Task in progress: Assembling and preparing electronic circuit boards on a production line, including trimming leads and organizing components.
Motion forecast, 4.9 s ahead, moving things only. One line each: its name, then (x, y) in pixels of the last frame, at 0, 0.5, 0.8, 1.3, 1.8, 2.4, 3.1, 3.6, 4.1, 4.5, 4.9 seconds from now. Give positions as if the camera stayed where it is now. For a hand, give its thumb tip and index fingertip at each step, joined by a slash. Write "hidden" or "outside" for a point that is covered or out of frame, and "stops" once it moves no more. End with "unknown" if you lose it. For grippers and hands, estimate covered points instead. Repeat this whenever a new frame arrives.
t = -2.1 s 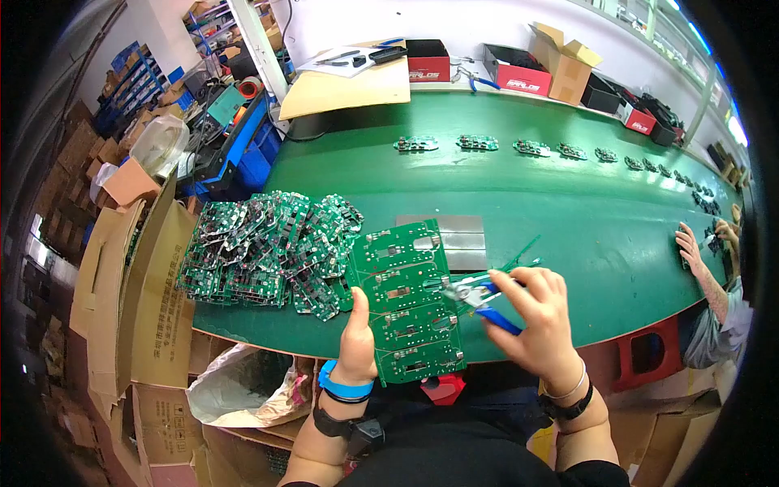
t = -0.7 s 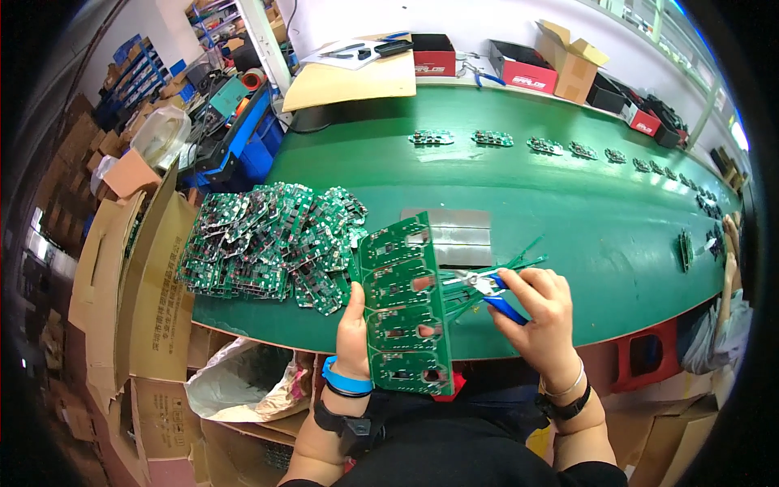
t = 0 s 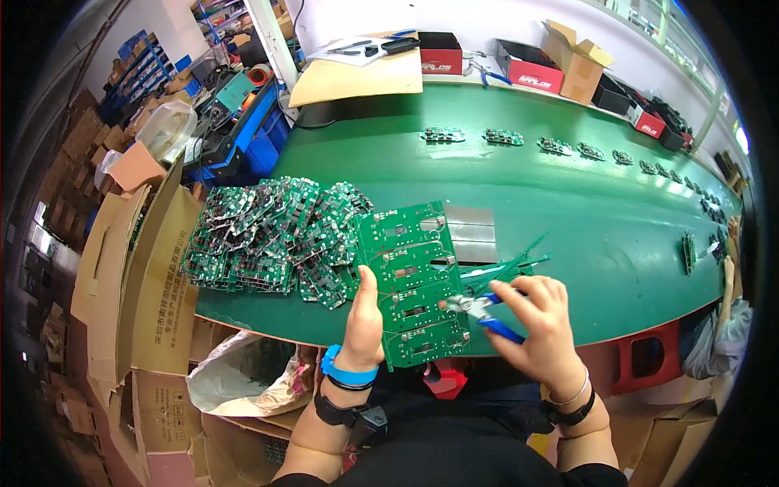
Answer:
blue-handled cutting pliers: (484, 313) (458, 321) (457, 318) (499, 291) (492, 290) (462, 334) (457, 332) (479, 321) (491, 291) (543, 311) (571, 308)
large green circuit board panel: (413, 286) (413, 281) (412, 285) (410, 291) (409, 299) (404, 271) (404, 269) (400, 276) (406, 301) (397, 298) (427, 307)
left hand: (363, 264)/(424, 257) (369, 265)/(410, 250) unknown
right hand: (497, 330)/(500, 285) (477, 340)/(475, 292) (480, 339)/(475, 294) (505, 309)/(516, 272) (490, 308)/(500, 268) (482, 353)/(476, 310) (484, 354)/(476, 308) (495, 337)/(500, 298) (490, 309)/(498, 273) (551, 325)/(556, 287) (483, 302)/(483, 273)

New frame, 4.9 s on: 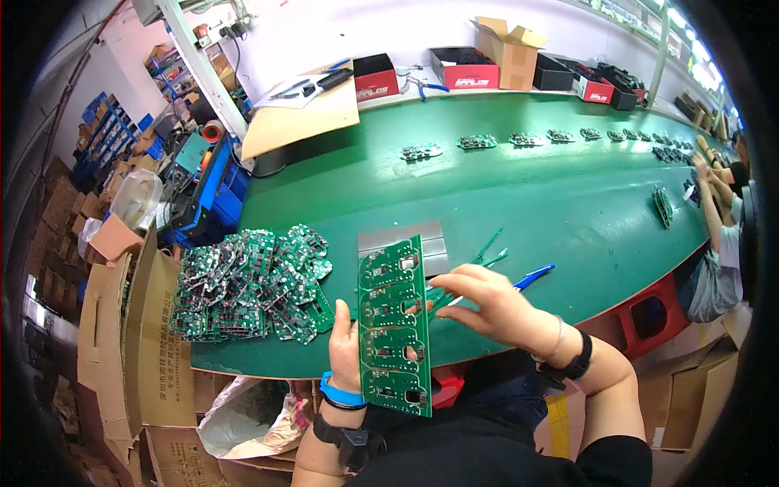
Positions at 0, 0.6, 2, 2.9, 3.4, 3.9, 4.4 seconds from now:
large green circuit board panel: (394, 326) (395, 218) (406, 215) (399, 235) (386, 224) (395, 229) (400, 225)
left hand: (338, 300)/(404, 289) (378, 229)/(375, 208) (401, 190)/(394, 186) (394, 204)/(392, 211) (350, 169)/(383, 204) (386, 218)/(383, 213) (392, 207)/(377, 211)
right hand: (444, 313)/(438, 286) (438, 304)/(444, 300) (426, 193)/(423, 180) (494, 274)/(492, 253) (429, 219)/(423, 208) (421, 216)/(419, 205) (415, 201)/(420, 202)

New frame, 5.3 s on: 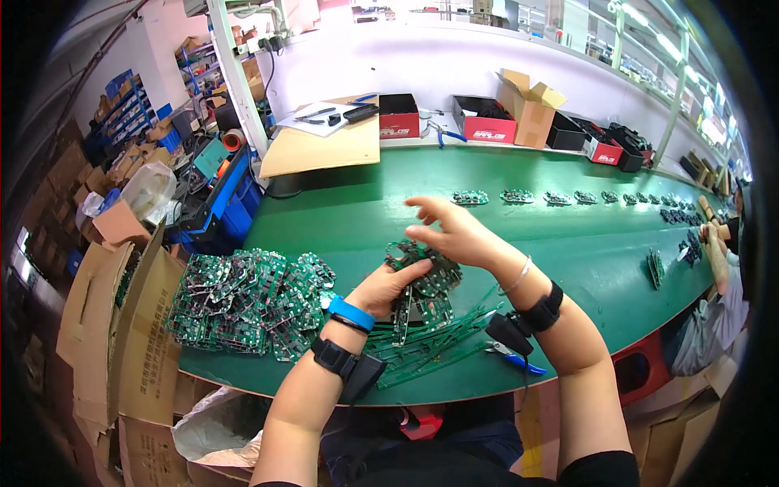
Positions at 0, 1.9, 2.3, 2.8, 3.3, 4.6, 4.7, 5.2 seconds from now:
small green circuit board: (420, 262) (395, 198) stops
small green circuit board: (424, 270) (375, 191) (342, 199) stops
small green circuit board: (428, 286) (359, 258) (360, 258) (331, 200) (347, 207) stops
small green circuit board: (408, 314) (389, 297) (394, 296) (395, 296) (391, 287) (330, 179) (323, 189) (311, 213)
left hand: (428, 264)/(435, 258) (332, 251)/(355, 241) (340, 250)/(359, 239) (347, 256)/(360, 254) (339, 255)/(355, 254) (436, 326)/(427, 316) (435, 319)/(426, 312) (418, 306)/(413, 309)
right hand: (409, 236)/(413, 215) (394, 195)/(394, 187) (372, 229)/(376, 228) (344, 194)/(344, 188) (355, 222)/(362, 221) (334, 171)/(340, 166) (325, 182)/(331, 177) (310, 199)/(318, 190)

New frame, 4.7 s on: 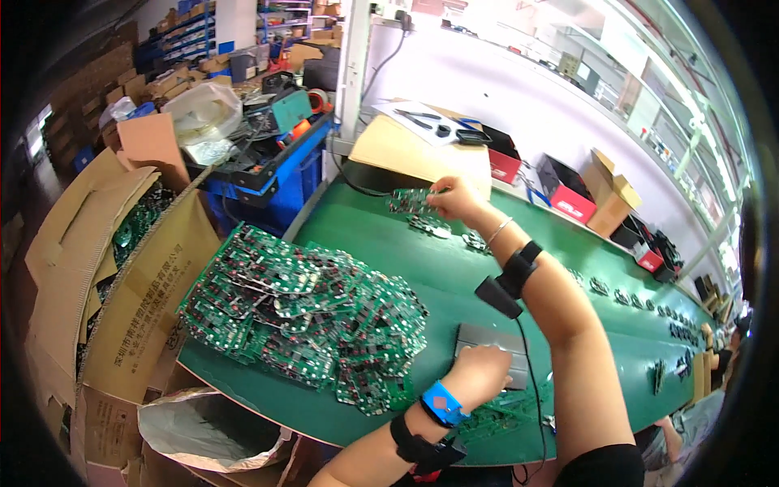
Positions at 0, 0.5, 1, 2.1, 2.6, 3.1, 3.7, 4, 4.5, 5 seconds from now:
small green circuit board: (414, 201) (378, 217) (378, 217) (378, 217) (378, 217) (378, 217) hidden hidden hidden hidden
bunch of green circuit boards: hidden hidden hidden hidden hidden (541, 296) outside hidden (58, 385) hidden
left hand: (504, 380)/(495, 370) (489, 363)/(483, 364) (507, 355)/(500, 342) (506, 358)/(502, 347) (510, 338)/(505, 335) (562, 364)/(545, 324) (120, 479)/(115, 472) unknown
right hand: (427, 197)/(432, 194) (394, 205)/(400, 197) (600, 268)/(592, 260) unknown

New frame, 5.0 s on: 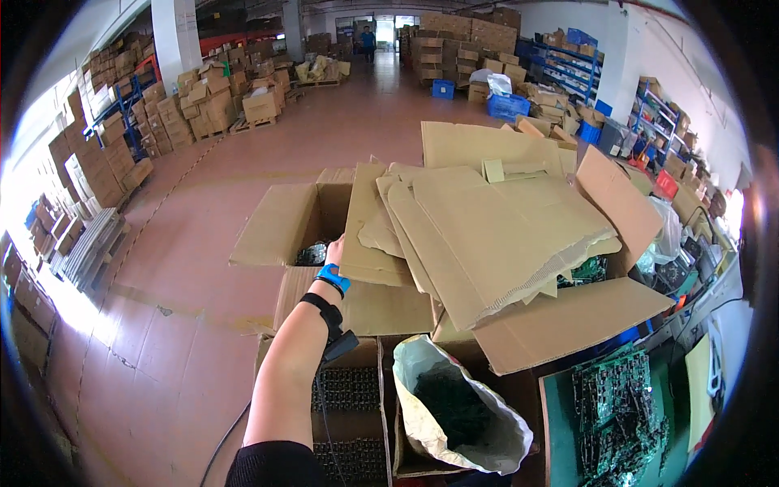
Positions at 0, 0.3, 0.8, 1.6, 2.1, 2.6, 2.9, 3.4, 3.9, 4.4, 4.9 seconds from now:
left hand: (357, 249)/(355, 242) (359, 261)/(356, 253) (314, 372)/(314, 361) outside outside outside/(367, 486) outside/(375, 486) outside outside outside/(364, 476) outside/(355, 477)

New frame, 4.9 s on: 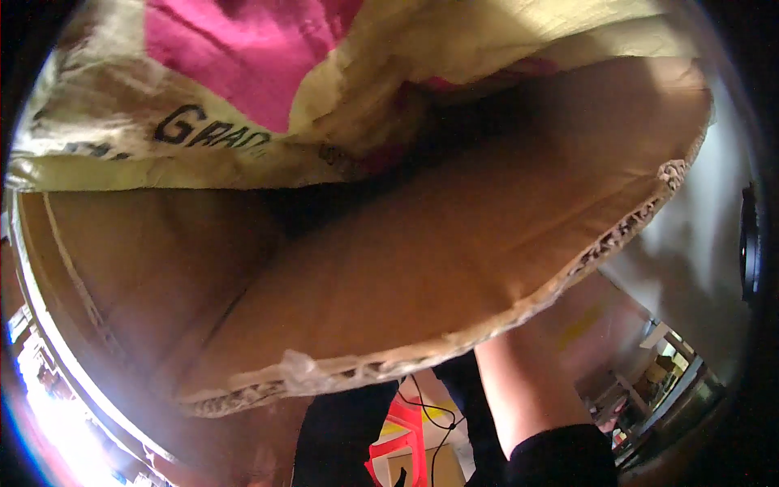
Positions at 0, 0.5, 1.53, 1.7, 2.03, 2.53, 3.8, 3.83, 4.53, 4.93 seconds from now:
left hand: (235, 401)/(194, 348) (267, 388)/(242, 337) (280, 440)/(259, 387) (299, 450)/(267, 423) (377, 440)/(319, 422) (310, 420)/(326, 404) (285, 297)/(268, 274) (291, 295)/(279, 271) (324, 276)/(318, 263) (334, 253)/(306, 237)
right hand: (426, 228)/(424, 223) (400, 179)/(394, 171) (450, 224)/(440, 216) (454, 314)/(450, 307) unknown

